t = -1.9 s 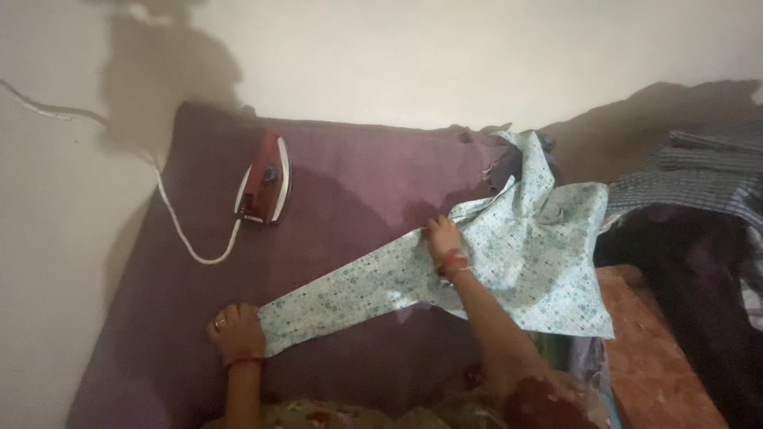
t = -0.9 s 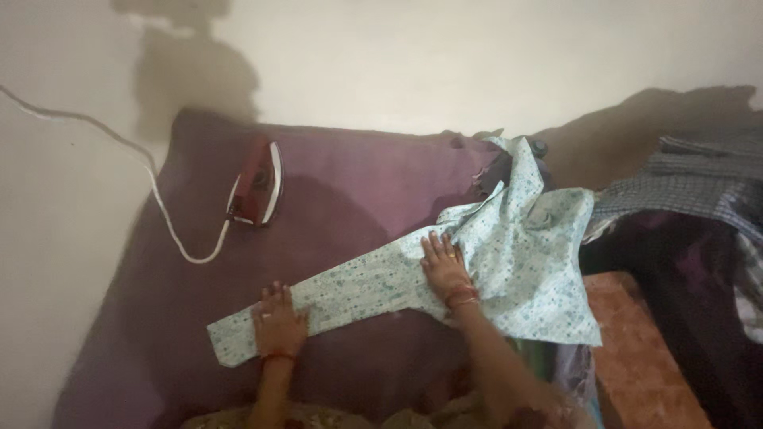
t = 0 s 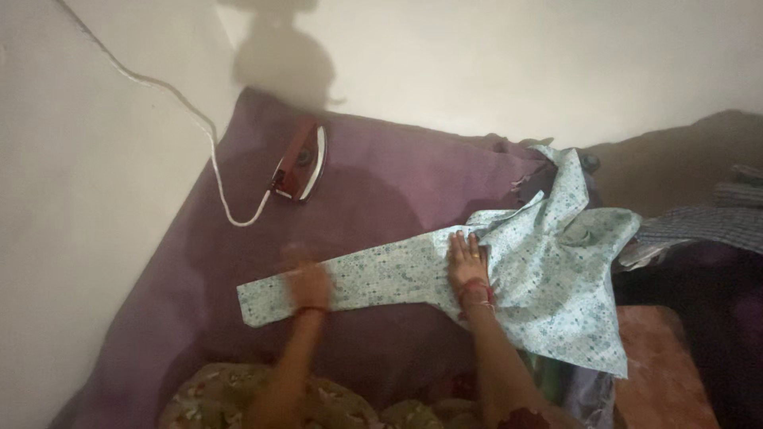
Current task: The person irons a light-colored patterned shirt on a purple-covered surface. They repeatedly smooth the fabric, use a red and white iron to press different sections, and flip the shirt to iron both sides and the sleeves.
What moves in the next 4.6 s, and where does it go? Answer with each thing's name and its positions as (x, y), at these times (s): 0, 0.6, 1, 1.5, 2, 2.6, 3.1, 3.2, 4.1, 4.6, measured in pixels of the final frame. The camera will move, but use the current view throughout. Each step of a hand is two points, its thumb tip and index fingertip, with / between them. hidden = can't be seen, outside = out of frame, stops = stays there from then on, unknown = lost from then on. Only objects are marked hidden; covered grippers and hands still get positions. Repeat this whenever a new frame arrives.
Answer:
red and white iron: (299, 162) (299, 162) (299, 162) (296, 168) (286, 243) (269, 299) (258, 303) (248, 316) (303, 314) (324, 311)
light blue patterned shirt: (513, 274) (511, 270) (500, 283) (449, 282) (444, 284) (449, 282) (451, 284) (451, 283) (453, 277) (464, 277)
left hand: (328, 276)/(310, 258) (301, 289)/(289, 257) (223, 288)/(228, 281) (212, 282)/(218, 275) (220, 289)/(226, 291) (224, 300)/(231, 298) (220, 301)/(227, 297) (207, 296)/(214, 289) (239, 301)/(243, 300) (244, 297)/(248, 298)
right hand: (451, 255)/(455, 234) (442, 257)/(449, 233) (438, 259)/(446, 235) (310, 146)/(314, 151) (305, 204)/(302, 215) (267, 270)/(277, 260) (258, 280)/(268, 273) (246, 283)/(260, 271) (303, 284)/(316, 267) (328, 281)/(343, 267)

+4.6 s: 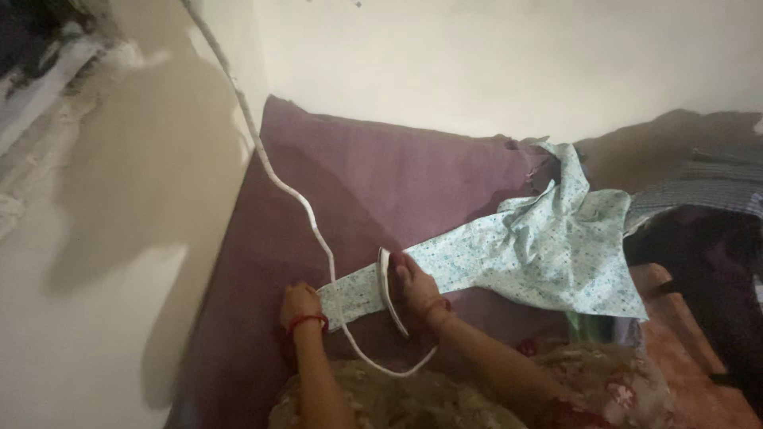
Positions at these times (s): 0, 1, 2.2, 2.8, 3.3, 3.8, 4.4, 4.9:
red and white iron: (398, 292) (458, 260) (439, 241) (427, 193) stops
light blue patterned shirt: (516, 248) (527, 256) (528, 253) (538, 254) (559, 255) (629, 166) (549, 231) (544, 231)
left hand: (308, 291)/(309, 292) (311, 295)/(311, 298) (316, 294)/(316, 298) (311, 295)/(311, 300) (324, 277)/(323, 276) (432, 273)/(440, 268) (383, 284)/(376, 280) (376, 292)/(374, 285)
right hand: (400, 263)/(405, 252) (462, 236)/(470, 229) (452, 207)/(448, 211) (488, 222)/(476, 200) (518, 235)/(516, 233) (698, 125)/(710, 115) (575, 248)/(574, 243) (556, 228)/(554, 216)

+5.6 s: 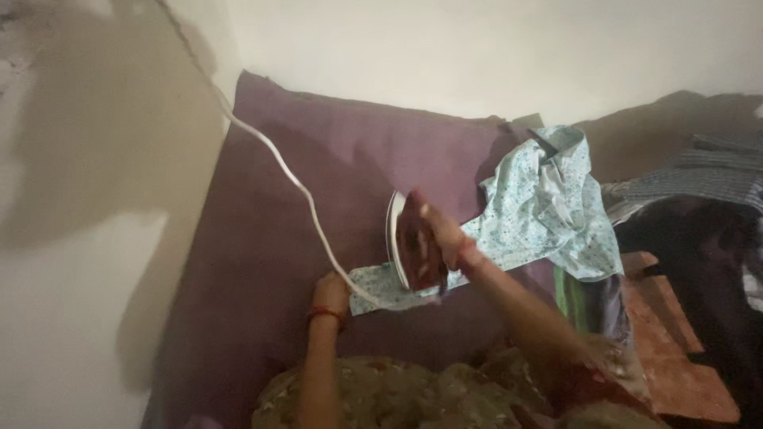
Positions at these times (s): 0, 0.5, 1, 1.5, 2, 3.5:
red and white iron: (414, 242) (386, 271) (387, 280) (365, 273) (409, 268) (454, 256)
light blue patterned shirt: (528, 218) (519, 226) (518, 227) (525, 229) (533, 222) (546, 214)
left hand: (344, 284)/(346, 286) (343, 286)/(345, 284) (342, 278)/(340, 273) (330, 275)/(327, 270) (360, 278)/(357, 266) (452, 236)/(437, 221)
right hand: (423, 209)/(419, 223) (389, 251)/(394, 251) (389, 260)/(394, 261) (365, 254)/(373, 256) (414, 244)/(420, 247) (517, 245)/(517, 236)

